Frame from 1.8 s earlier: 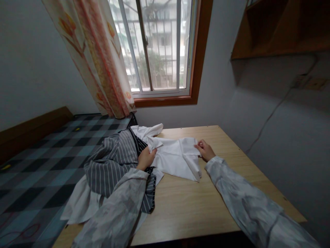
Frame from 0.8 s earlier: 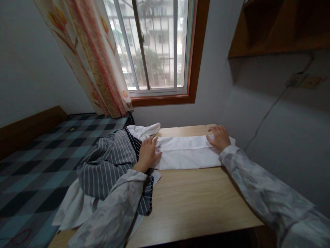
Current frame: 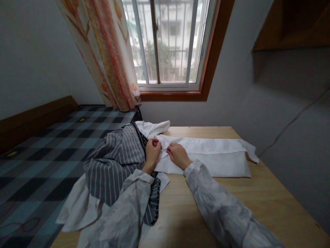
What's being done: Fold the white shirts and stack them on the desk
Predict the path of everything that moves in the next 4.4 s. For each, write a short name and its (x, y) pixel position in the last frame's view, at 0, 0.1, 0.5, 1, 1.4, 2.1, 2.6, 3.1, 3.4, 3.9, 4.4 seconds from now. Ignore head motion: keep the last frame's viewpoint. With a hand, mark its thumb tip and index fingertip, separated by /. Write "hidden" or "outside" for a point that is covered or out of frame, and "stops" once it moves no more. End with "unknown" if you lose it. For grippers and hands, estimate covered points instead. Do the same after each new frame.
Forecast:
left hand: (159, 142)/(159, 142) (165, 143)/(162, 144) (170, 147)/(167, 144) (169, 146)/(170, 145) (170, 147)/(172, 146) (172, 148)/(173, 149) (173, 150)/(174, 149) (168, 145)/(168, 148) (167, 146)/(168, 148) (165, 145)/(166, 147) (180, 151)/(177, 148)
right hand: (168, 151)/(168, 152) (170, 148)/(169, 149) (175, 144)/(173, 145) (172, 145)/(172, 147) (172, 145)/(172, 147) (173, 144)/(173, 145) (174, 143)/(175, 146) (175, 148)/(176, 147) (179, 148)/(181, 149) (181, 145)/(183, 148) (178, 144)/(179, 147)

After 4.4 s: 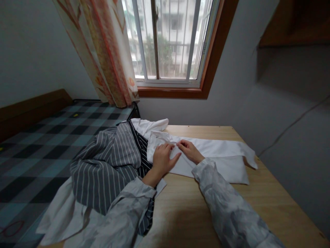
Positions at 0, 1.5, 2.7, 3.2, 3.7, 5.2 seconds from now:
white button-up shirt: (206, 154) (188, 159) (184, 147) (183, 148) (189, 153) (191, 147)
left hand: (178, 152)/(175, 149) (174, 153)/(177, 151) (187, 157)/(185, 159) (184, 159)/(185, 161) (182, 161)/(183, 160) (199, 160)/(195, 159)
right hand: (176, 144)/(177, 148) (189, 153)/(190, 153) (184, 154)/(185, 156) (184, 154)/(184, 156) (197, 144)/(197, 147) (201, 152)/(201, 155)

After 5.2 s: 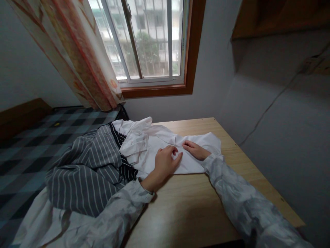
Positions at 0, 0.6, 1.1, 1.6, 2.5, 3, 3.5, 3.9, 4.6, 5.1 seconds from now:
white button-up shirt: (173, 143) (169, 143) (167, 143) (171, 145) (175, 144) (172, 143) (167, 142) (168, 144) stops
left hand: (180, 154)/(177, 153) (183, 152)/(183, 154) (182, 149)/(182, 150) (166, 142)/(166, 144) (186, 154)/(185, 153) (185, 158)/(185, 158) (183, 156)/(184, 151) (190, 154)/(192, 151) (186, 152)/(187, 155) (186, 152)/(186, 156)
right hand: (182, 146)/(183, 149) (182, 147)/(183, 149) (190, 137)/(189, 138) (205, 140)/(205, 134) (224, 140)/(227, 141) (202, 149)/(202, 149) (201, 147)/(201, 149) (194, 151)/(194, 154) (188, 157)/(191, 153) (190, 154)/(189, 156)

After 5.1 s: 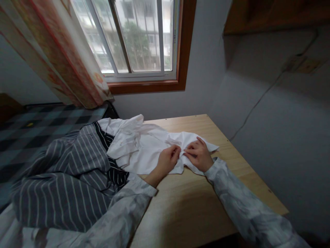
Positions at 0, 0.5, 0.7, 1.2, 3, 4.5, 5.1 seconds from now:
white button-up shirt: (160, 145) (160, 144) (160, 144) (159, 144) (166, 162) (187, 166) (181, 154)
left hand: (180, 151)/(180, 155) (184, 153)/(182, 158) (182, 153)/(181, 156) (175, 145)/(176, 148) (148, 139)/(150, 135) (145, 145)/(150, 144) (144, 126)/(145, 127)
right hand: (184, 153)/(183, 154) (186, 152)/(183, 154) (185, 153)/(183, 155) (194, 148)/(194, 144) (155, 140)/(157, 142) (179, 141)/(173, 129) (185, 110)/(186, 113)

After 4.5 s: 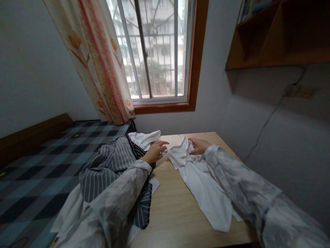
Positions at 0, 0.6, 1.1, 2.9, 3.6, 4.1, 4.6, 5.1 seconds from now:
white button-up shirt: (199, 176) (193, 163) (191, 161) (177, 151) (167, 157) (185, 158) (183, 162) (185, 163)
left hand: (163, 154)/(168, 153) (165, 137)/(164, 139) (161, 131)/(166, 133) (156, 135)/(154, 143) (144, 139)/(142, 147) (142, 140)/(131, 143) (147, 149)/(140, 149) (171, 152)/(167, 149)
right hand: (191, 153)/(186, 142) (197, 127)/(197, 129) (198, 123)/(198, 126) (210, 130)/(206, 131) (203, 132)/(204, 134) (213, 123)/(217, 127) (209, 152)/(214, 150) (196, 150)/(196, 146)

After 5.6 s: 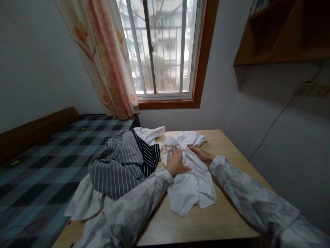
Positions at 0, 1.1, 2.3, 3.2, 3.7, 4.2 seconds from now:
white button-up shirt: (190, 172) (184, 161) (124, 155) (117, 160) stops
left hand: (191, 171)/(183, 148) (176, 181)/(176, 167) (119, 173)/(109, 153) (181, 165)/(177, 151) (185, 163)/(184, 152) (186, 162)/(183, 151)
right hand: (188, 147)/(184, 152) (202, 151)/(199, 151) (146, 138)/(139, 133) (206, 160)/(203, 148) (194, 158)/(194, 147) (188, 160)/(189, 148)

